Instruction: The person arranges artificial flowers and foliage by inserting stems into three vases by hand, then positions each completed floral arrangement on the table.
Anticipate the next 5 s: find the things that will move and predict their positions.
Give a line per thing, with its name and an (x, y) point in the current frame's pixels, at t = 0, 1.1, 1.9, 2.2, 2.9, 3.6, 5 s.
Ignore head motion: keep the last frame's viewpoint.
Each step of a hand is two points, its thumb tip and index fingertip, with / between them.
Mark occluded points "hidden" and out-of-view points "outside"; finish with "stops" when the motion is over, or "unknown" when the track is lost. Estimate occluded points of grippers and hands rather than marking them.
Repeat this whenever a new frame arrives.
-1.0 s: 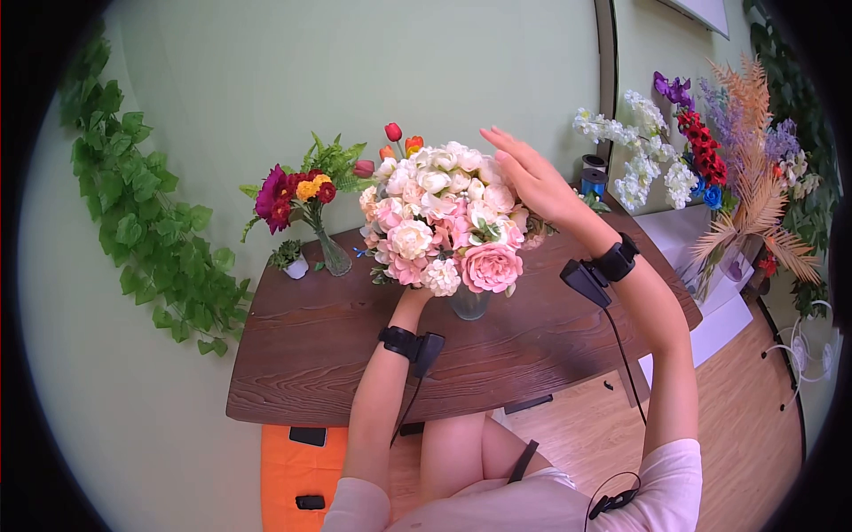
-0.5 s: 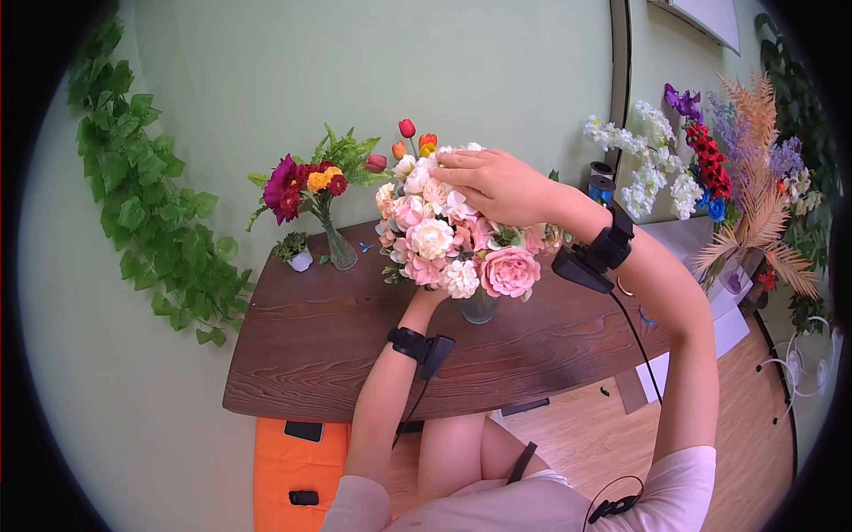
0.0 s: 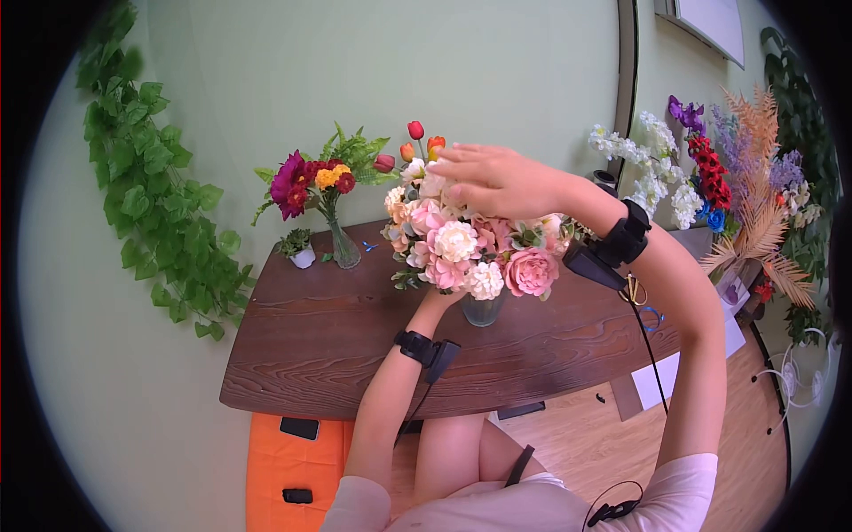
right hand: (459, 187)/(436, 164) (520, 152)/(501, 151) (511, 186)/(498, 160) (524, 164)/(513, 147) (522, 174)/(517, 145) (471, 231)/(466, 186) (482, 321)/(449, 291)

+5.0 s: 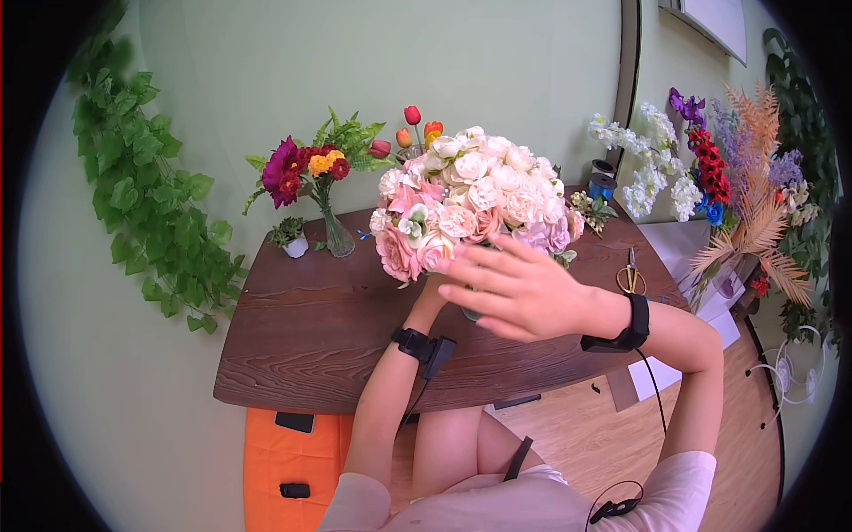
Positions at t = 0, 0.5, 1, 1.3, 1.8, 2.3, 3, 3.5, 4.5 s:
left hand: (472, 277)/(469, 247) (481, 260)/(475, 228) (481, 264)/(477, 232) (484, 268)/(477, 240) (482, 265)/(476, 239) (481, 265)/(477, 241) (480, 270)/(476, 245) (475, 271)/(475, 248) (466, 266)/(467, 249)
right hand: (487, 314)/(452, 282) (492, 257)/(477, 207) (503, 246)/(480, 205) (451, 186)/(435, 159) (433, 181)/(436, 173) (449, 142)/(442, 148) (465, 157)/(458, 159) (493, 155)/(482, 147) (589, 270)/(571, 284)

